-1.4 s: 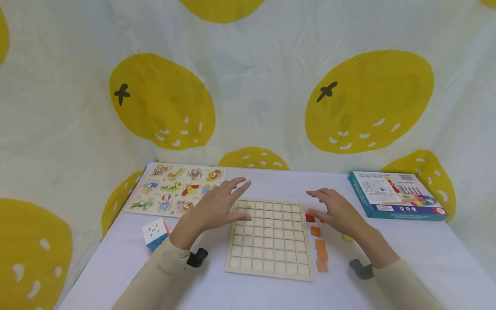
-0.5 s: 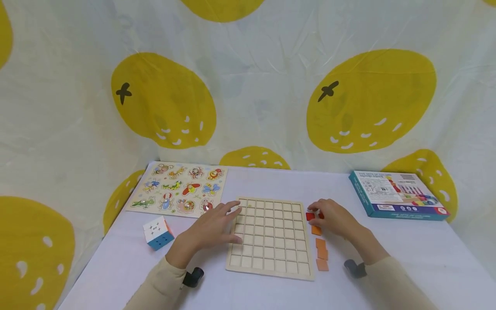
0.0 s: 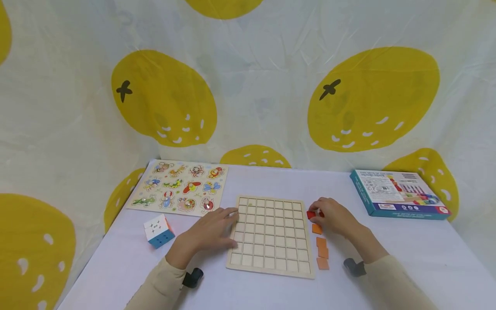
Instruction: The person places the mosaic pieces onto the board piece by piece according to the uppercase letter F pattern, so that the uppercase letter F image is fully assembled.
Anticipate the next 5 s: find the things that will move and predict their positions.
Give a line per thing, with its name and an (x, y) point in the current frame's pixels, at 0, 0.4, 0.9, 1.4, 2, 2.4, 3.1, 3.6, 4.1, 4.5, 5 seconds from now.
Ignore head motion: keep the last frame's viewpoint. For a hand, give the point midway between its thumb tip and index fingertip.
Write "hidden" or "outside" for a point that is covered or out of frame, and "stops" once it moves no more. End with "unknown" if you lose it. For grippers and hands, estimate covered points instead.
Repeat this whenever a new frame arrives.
red square tile: (311, 214) (311, 215) (311, 214) (310, 214) (309, 212) (293, 204) (263, 207) stops
right hand: (316, 219) (316, 220) (315, 219) (315, 219) (313, 215) (298, 207) (267, 210) (268, 214) (267, 214) (267, 214) (318, 211)

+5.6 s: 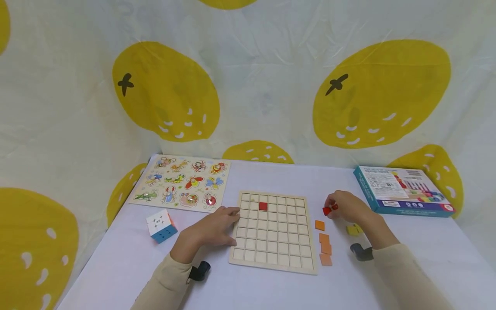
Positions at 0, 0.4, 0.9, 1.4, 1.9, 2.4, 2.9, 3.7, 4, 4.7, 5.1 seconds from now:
red square tile: (326, 210) (323, 207) (304, 196) (280, 201) (275, 207) stops
right hand: (332, 215) (328, 212) (308, 198) (284, 204) (279, 210) (278, 211) (279, 211) (278, 211) (279, 211) (299, 201) (328, 200)

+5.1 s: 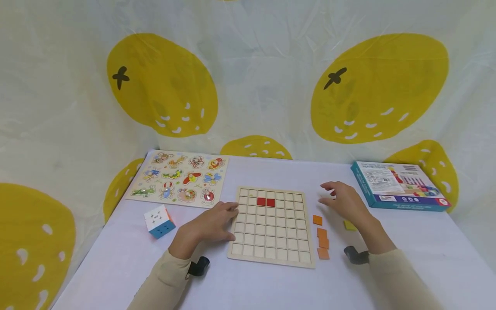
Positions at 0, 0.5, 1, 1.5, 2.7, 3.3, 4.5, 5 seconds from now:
red square tile: (335, 203) (335, 202) (335, 200) (334, 199) (307, 196) (285, 202) (280, 202) (279, 203)
right hand: (325, 195) (339, 207) (339, 206) (338, 206) (310, 198) (288, 204) stops

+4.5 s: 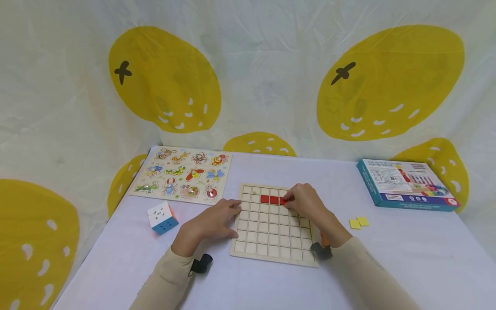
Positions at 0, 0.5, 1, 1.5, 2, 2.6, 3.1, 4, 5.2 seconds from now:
orange square tile: (322, 219) (322, 219) (322, 219) (322, 219) (322, 217) (322, 216) (321, 212) (284, 207) (267, 208)
right hand: (289, 204) (289, 203) (291, 202) (323, 208) (327, 221) (326, 221) (326, 215) (289, 206) (272, 210)

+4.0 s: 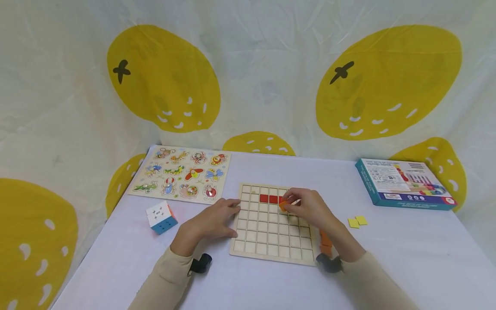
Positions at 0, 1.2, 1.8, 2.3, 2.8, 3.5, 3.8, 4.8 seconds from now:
orange square tile: (284, 206) (267, 207) stops
right hand: (288, 205) (272, 210) (270, 211) (270, 210) (269, 210) (295, 202) (319, 207) (330, 233)

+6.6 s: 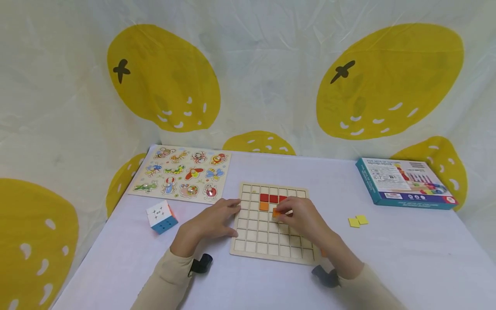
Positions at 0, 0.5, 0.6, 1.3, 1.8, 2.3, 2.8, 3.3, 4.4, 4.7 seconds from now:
orange square tile: (277, 214) (266, 218) (266, 217) stops
orange square tile: (329, 239) (329, 239) (329, 239) (329, 239) (329, 239) (329, 239) (329, 239) hidden (330, 236) (329, 227)
right hand: (281, 217) (271, 222) (272, 222) (270, 220) (270, 220) (269, 220) (269, 221) (304, 219) (333, 240) (331, 231)

